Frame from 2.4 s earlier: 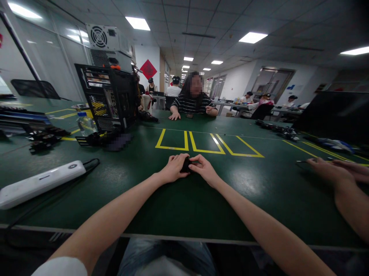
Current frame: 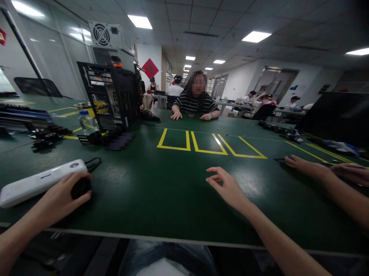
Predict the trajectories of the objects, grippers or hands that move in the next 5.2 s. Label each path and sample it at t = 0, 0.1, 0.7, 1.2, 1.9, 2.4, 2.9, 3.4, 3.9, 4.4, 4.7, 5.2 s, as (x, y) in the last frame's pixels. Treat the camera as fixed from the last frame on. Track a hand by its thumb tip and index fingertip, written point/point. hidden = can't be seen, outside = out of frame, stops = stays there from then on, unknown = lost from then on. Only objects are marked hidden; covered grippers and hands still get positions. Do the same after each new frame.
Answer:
black computer mouse: (81, 188) (80, 189) (157, 164) (190, 160) (188, 164) stops
left hand: (91, 189)/(93, 178) (88, 189)/(91, 178) (161, 172)/(164, 158) (194, 169)/(195, 151) (190, 172)/(194, 156) stops
right hand: (209, 180)/(207, 172) (211, 180)/(208, 173) (198, 175)/(195, 172) (193, 158)/(192, 156) (194, 163)/(193, 159) stops

